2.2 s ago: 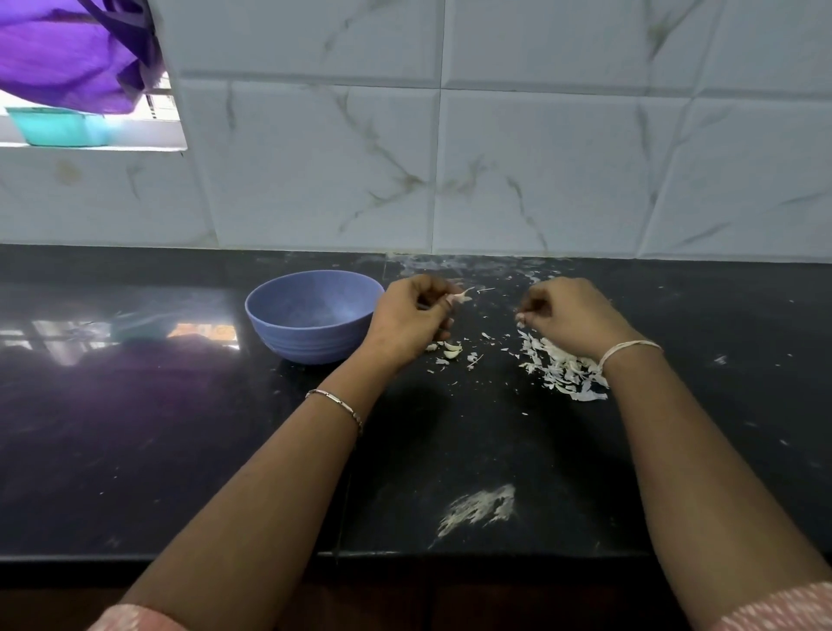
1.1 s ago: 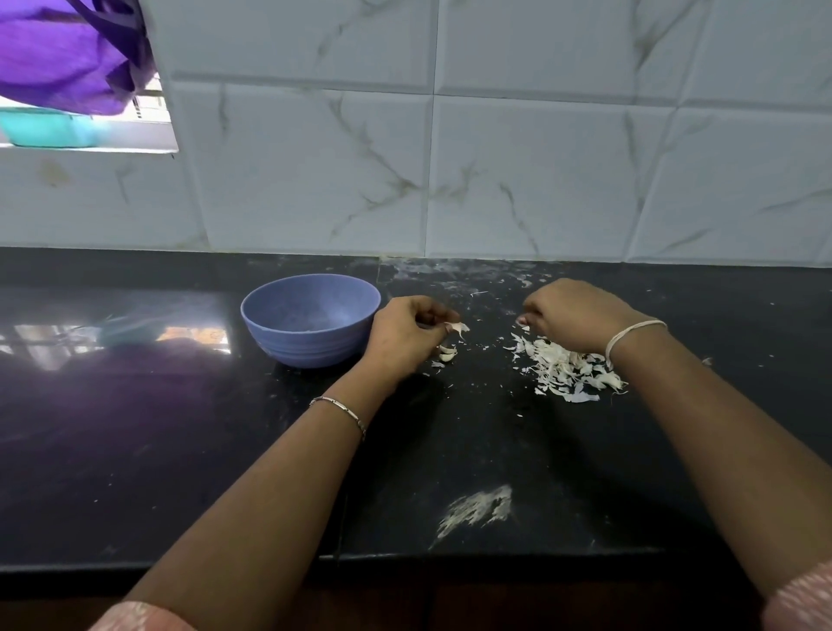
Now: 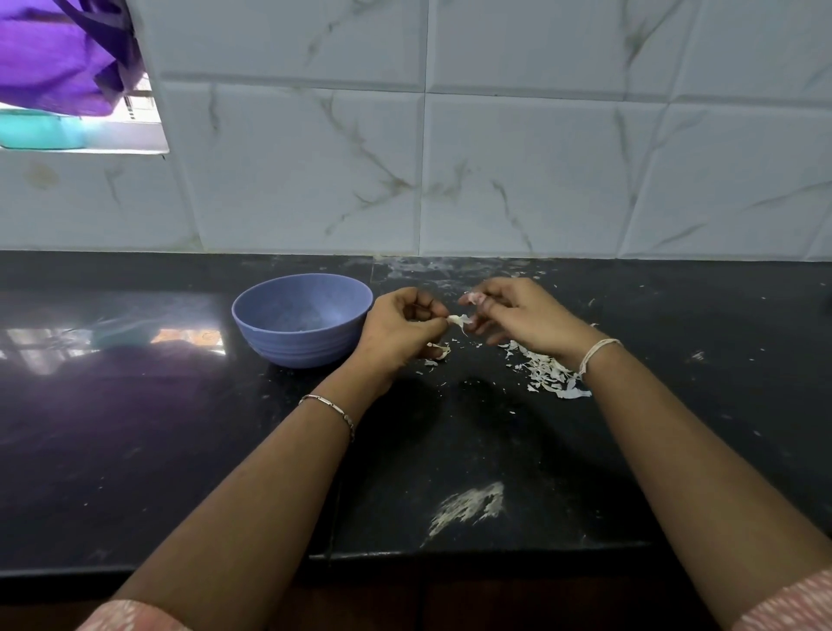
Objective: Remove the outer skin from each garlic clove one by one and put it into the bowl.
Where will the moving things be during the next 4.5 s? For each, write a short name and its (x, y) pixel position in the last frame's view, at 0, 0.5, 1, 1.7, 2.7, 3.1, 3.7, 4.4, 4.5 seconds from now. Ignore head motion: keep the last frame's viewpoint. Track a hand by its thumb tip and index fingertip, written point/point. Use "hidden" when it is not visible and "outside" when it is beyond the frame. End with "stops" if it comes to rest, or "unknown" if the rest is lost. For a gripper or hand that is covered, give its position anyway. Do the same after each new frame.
small garlic clove: (455, 320) (458, 325) (478, 361) (455, 304) (449, 302) (450, 298) stops
left hand: (449, 325)/(443, 318) (452, 335)/(448, 327) (433, 315)/(441, 305) (456, 314)/(444, 293) (442, 307)/(441, 301) (448, 307)/(444, 304) (447, 296)/(450, 289) stops
right hand: (467, 305)/(461, 309) (461, 329)/(463, 325) (482, 358)/(478, 354) (448, 306)/(450, 313) (452, 296)/(455, 304) (454, 292)/(449, 296) (456, 295)/(457, 307) (464, 280)/(457, 288) (460, 292)/(459, 291)

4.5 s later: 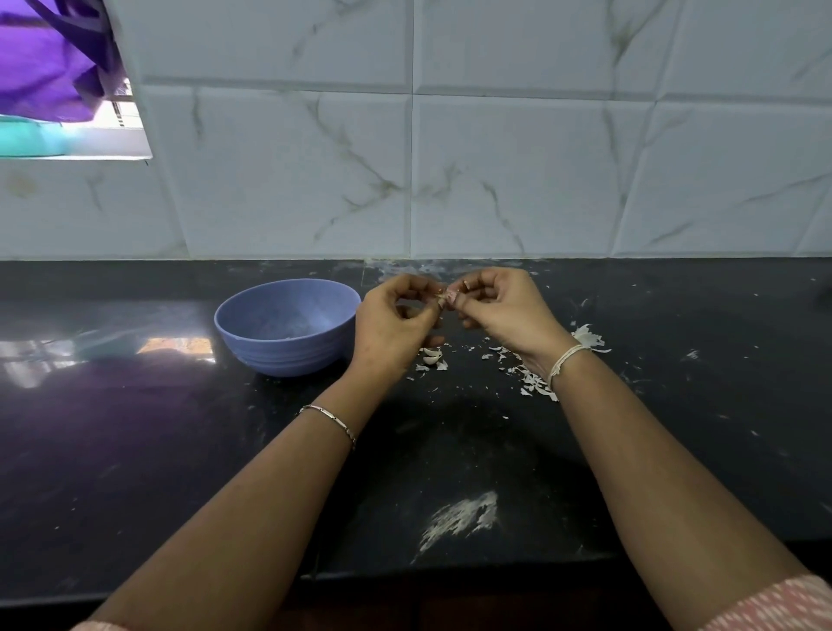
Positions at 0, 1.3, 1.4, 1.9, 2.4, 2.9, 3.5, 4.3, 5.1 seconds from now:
small garlic clove: (443, 298) (441, 309) (444, 310) (448, 311) (450, 317) (430, 273) hidden hidden hidden
left hand: (441, 303)/(439, 293) (436, 308)/(438, 294) (442, 310)/(442, 299) (444, 317)/(451, 304) (448, 320)/(458, 315) (428, 273)/(424, 271) (388, 280)/(395, 278) (400, 349)/(413, 339) (401, 335)/(415, 331)
right hand: (450, 295)/(449, 294) (462, 308)/(454, 312) (464, 308)/(454, 309) (472, 305)/(460, 306) (550, 332)/(540, 330) (540, 317)/(510, 314) (430, 362)/(439, 346) (435, 346)/(424, 341) (461, 344)/(456, 341)

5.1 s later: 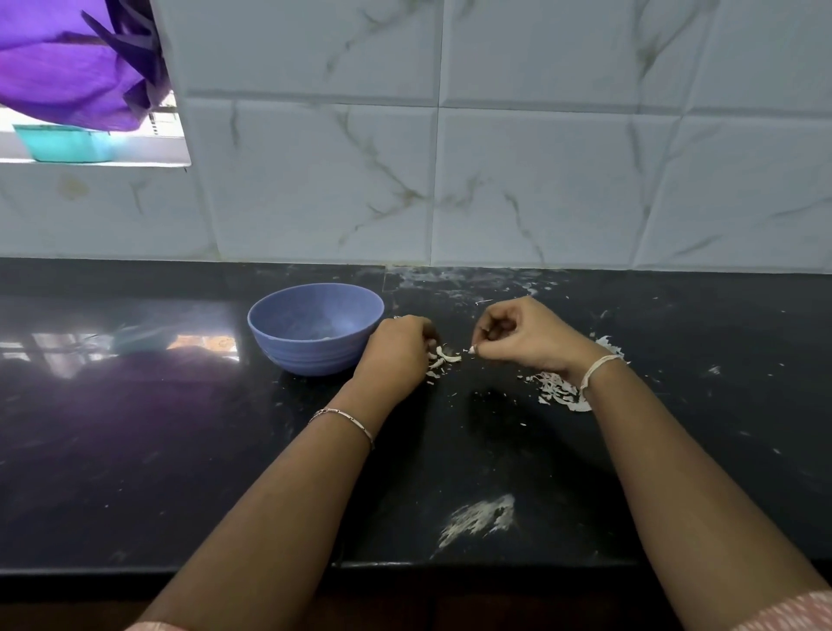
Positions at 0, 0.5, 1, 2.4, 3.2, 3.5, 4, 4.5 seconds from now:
small garlic clove: (473, 350) (462, 316) (444, 335) (462, 311) (458, 312) (464, 318) stops
left hand: (422, 341)/(435, 336) (420, 319)/(428, 307) (431, 330)/(439, 313) (456, 318)/(460, 309) (453, 312)/(465, 307) (458, 308)/(463, 318) stops
right hand: (480, 351)/(476, 348) (467, 315)/(462, 307) (448, 338)/(445, 333) (460, 312)/(464, 318) (523, 297)/(519, 296) (471, 320)/(465, 312) (466, 320)/(466, 318) (467, 317)/(471, 319)

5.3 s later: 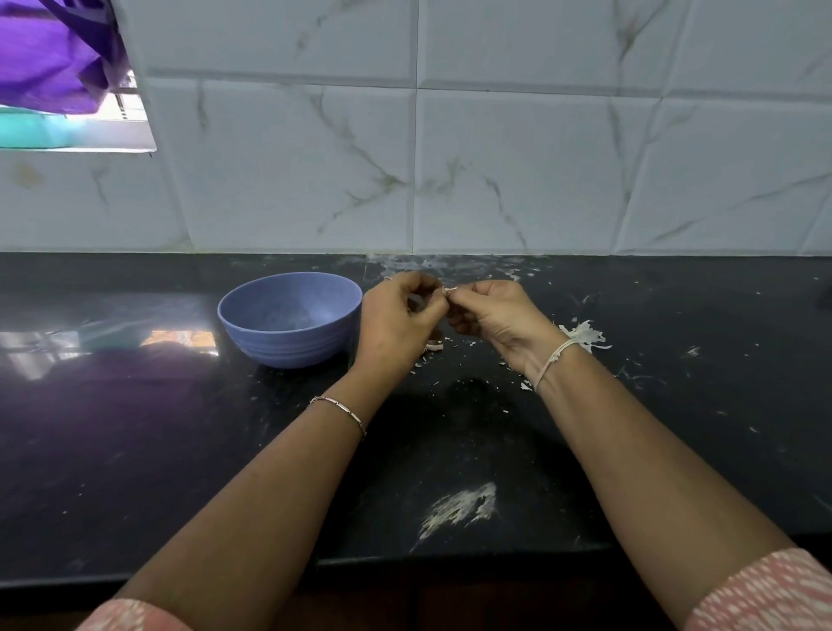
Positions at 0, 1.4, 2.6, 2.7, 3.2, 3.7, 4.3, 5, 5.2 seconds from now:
small garlic clove: (446, 291) (457, 308) hidden hidden hidden hidden hidden hidden hidden
small garlic clove: hidden hidden hidden hidden (453, 333) (467, 336) (445, 299) (437, 291) (442, 297)
left hand: (440, 292)/(440, 290) (465, 314)/(453, 314) (322, 278)/(300, 293) (328, 280)/(316, 280) (448, 327)/(434, 327) (431, 313)/(434, 307) (431, 319)/(435, 288) (439, 294)/(444, 293) (441, 306)/(439, 297)
right hand: (440, 296)/(447, 305) (463, 308)/(460, 305) (438, 338)/(427, 335) (449, 338)/(432, 336) (458, 337)/(457, 332) (466, 334)/(469, 332) (439, 302)/(445, 306) (436, 288)/(446, 294) (440, 292)/(443, 303)

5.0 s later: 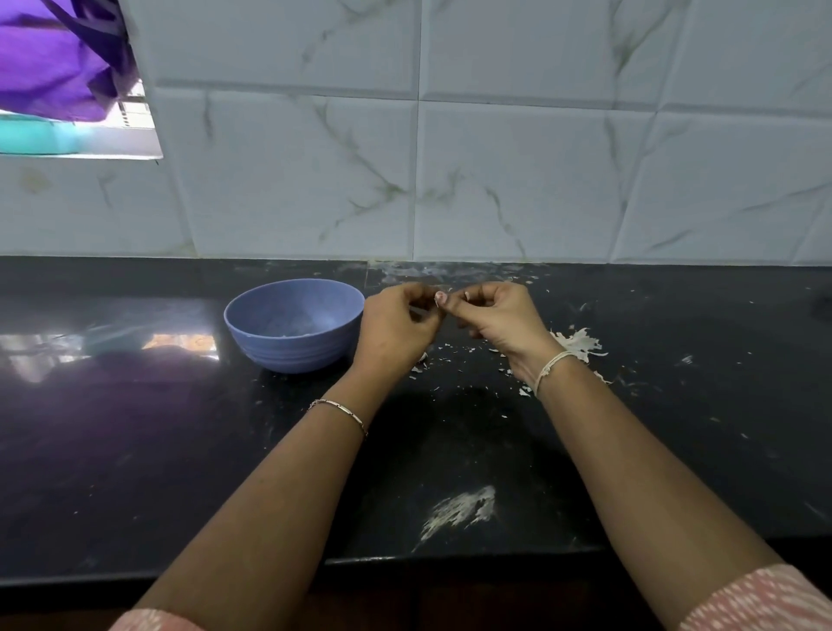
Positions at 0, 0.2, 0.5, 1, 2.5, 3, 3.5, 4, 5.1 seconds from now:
small garlic clove: (438, 299) (442, 305) (440, 307) (441, 311) (443, 304) (444, 307) (453, 311) (451, 315) (451, 308)
left hand: (440, 302)/(444, 300) (441, 313)/(440, 305) (437, 313)/(430, 313) (436, 315)/(434, 315) (444, 306)/(441, 304) (443, 310)/(441, 303) (450, 316)/(451, 313) (446, 316)/(451, 314) (449, 310)/(445, 309)
right hand: (436, 296)/(447, 302) (440, 300)/(444, 311) (442, 308)/(443, 313) (441, 307)/(444, 313) (458, 332)/(472, 321) (454, 309)/(450, 311) (453, 313)/(460, 314) (457, 319)/(458, 319) (455, 312)/(456, 314)

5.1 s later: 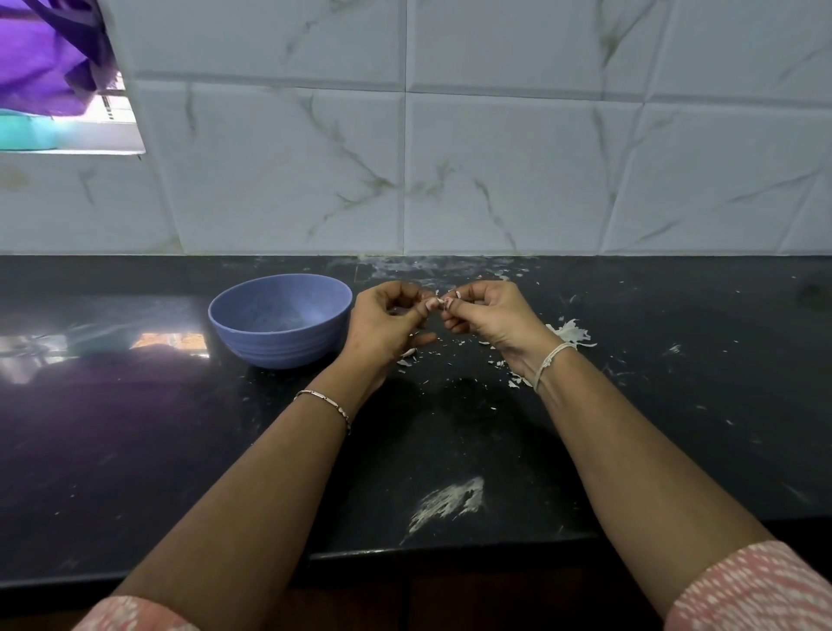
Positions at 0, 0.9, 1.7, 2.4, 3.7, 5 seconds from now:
small garlic clove: (439, 301) (435, 305) (433, 307) (431, 306) (447, 285) hidden
left hand: (437, 303)/(433, 301) (432, 310)/(432, 308) (432, 315)/(432, 306) (429, 309)/(427, 309) (443, 281)/(442, 279) (442, 350)/(434, 345)
right hand: (443, 305)/(444, 306) (439, 303)/(438, 304) (436, 307)/(432, 308) (446, 301)/(435, 292) (493, 308)/(493, 308) (475, 338)/(467, 341)

